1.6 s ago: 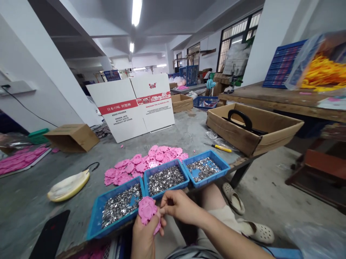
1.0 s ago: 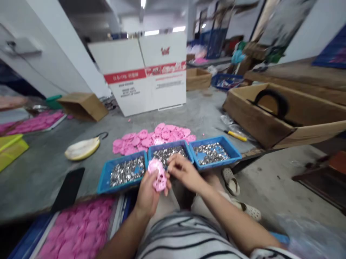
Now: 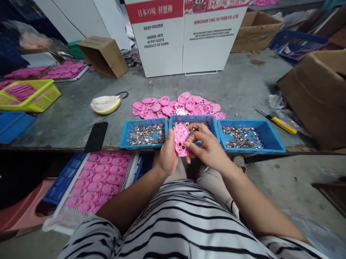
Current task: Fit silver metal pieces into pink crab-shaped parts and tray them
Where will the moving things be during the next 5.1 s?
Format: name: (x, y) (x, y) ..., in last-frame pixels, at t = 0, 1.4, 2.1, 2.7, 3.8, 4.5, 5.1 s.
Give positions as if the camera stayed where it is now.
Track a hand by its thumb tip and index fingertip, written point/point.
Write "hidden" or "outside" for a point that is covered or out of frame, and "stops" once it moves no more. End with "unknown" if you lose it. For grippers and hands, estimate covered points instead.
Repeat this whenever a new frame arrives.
pink crab-shaped plastic part: (181, 140) (174, 137) (174, 135) (173, 134) (174, 135) (127, 126) (128, 130)
small silver metal piece: hidden (192, 129) (185, 140) (185, 138) (180, 137) hidden hidden
left hand: (175, 123)/(190, 134) (185, 140)/(178, 136) (188, 141)/(177, 135) (183, 135)/(178, 132) (177, 140)/(176, 120) (129, 130)/(125, 110) (130, 134)/(127, 117)
right hand: (186, 142)/(188, 148) (192, 129)/(195, 130) (186, 140)/(186, 141) (183, 136)/(189, 141) (181, 136)/(185, 135) (159, 135)/(157, 137) (157, 136)/(157, 138)

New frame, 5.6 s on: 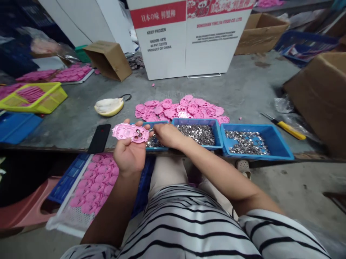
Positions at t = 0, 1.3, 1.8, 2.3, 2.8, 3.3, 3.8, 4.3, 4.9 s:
pink crab-shaped plastic part: (131, 133) (156, 138) (159, 139) (160, 139) (160, 139) (160, 138) (167, 141) (170, 144) (172, 145)
left hand: (133, 136)/(130, 120) (161, 142)/(157, 127) (169, 146)/(158, 132) (171, 147)/(159, 132) (171, 147)/(161, 132) (170, 142)/(162, 126) (172, 146)/(165, 129) (173, 145)/(174, 131) (178, 148)/(176, 132)
right hand: (158, 133)/(154, 133) (166, 136)/(171, 140) (167, 137)/(171, 142) (168, 137)/(170, 142) (167, 137)/(171, 142) (174, 134)/(176, 135) (234, 136)/(231, 134) (235, 138)/(230, 139) (236, 141)/(232, 141)

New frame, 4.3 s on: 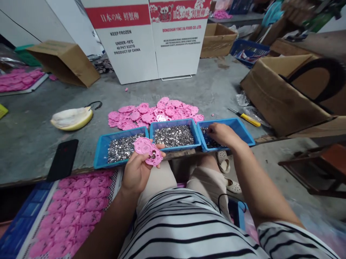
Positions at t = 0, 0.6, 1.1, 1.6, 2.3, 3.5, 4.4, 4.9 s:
pink crab-shaped plastic part: (148, 151) (151, 152) (152, 153) (157, 155) (160, 157) (153, 152) (160, 155) (162, 156)
small silver metal piece: hidden hidden hidden (205, 130) (170, 155) (166, 151) (164, 156) (165, 158)
left hand: (151, 152)/(151, 137) (157, 155)/(154, 137) (159, 155)/(155, 142) (165, 156)/(161, 148) (176, 156)/(163, 148) (167, 151)/(159, 147) (160, 145)/(165, 143) (162, 147)/(168, 143)
right hand: (209, 134)/(206, 135) (210, 136)/(207, 136) (211, 135)/(208, 135) (209, 131)/(206, 133) (176, 157)/(171, 162) (167, 148)/(170, 154) (164, 153)/(168, 157) (164, 155)/(168, 158)

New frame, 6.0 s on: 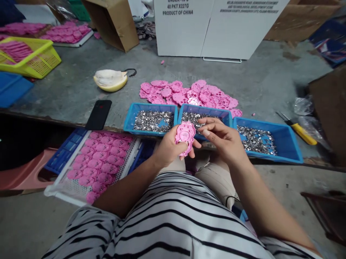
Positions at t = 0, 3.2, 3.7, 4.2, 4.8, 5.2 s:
pink crab-shaped plastic part: (185, 137) (56, 180) (80, 165) hidden hidden hidden
pink crab-shaped plastic part: hidden hidden hidden (227, 104) (212, 125) (183, 134)
left hand: (193, 144)/(190, 131) (93, 160)/(89, 163) unknown
right hand: (200, 130)/(199, 132) (187, 166)/(187, 166) (195, 177)/(190, 179) (221, 99)/(222, 100) (222, 121)/(225, 123) (213, 126)/(208, 127)

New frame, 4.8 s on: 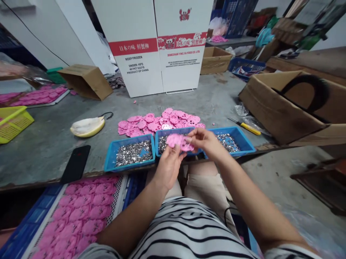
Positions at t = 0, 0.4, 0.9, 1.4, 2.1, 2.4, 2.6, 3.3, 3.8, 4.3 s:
pink crab-shaped plastic part: (180, 142) (159, 157) (166, 156) (167, 157) (161, 155) (166, 151) (165, 153) (167, 155) (162, 156) (163, 153)
left hand: (181, 141)/(180, 137) (160, 147)/(159, 145) (174, 149)/(170, 146) (181, 157)/(172, 152) (174, 153)/(165, 150) (159, 138)/(172, 146) (157, 139)/(174, 144) (158, 141)/(175, 144) (154, 145)/(167, 151) (174, 153)/(166, 149)
right hand: (185, 137)/(190, 138) (186, 142)/(183, 143) (187, 137)/(182, 137) (176, 154)/(175, 157) (169, 153)/(176, 155) (177, 147)/(181, 151) (170, 152)/(177, 160) (173, 147)/(175, 147) (183, 139)/(181, 142) (177, 154)/(178, 156)

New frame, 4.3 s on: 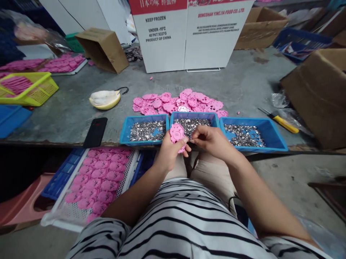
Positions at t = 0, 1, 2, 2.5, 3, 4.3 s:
pink crab-shaped plastic part: (178, 136) (181, 137) (183, 137) (178, 136) (120, 128) (160, 131)
small silver metal piece: (190, 140) (192, 141) (192, 139) (189, 132) hidden hidden
left hand: (191, 138)/(182, 133) (195, 137)/(187, 135) (190, 141)/(185, 124) (181, 139)/(179, 121) (118, 130)/(115, 111) (165, 135)/(160, 118)
right hand: (193, 139)/(194, 142) (192, 138)/(196, 145) (189, 137)/(194, 142) (189, 132)/(192, 137) (160, 132)/(157, 133) (177, 128)/(182, 129)

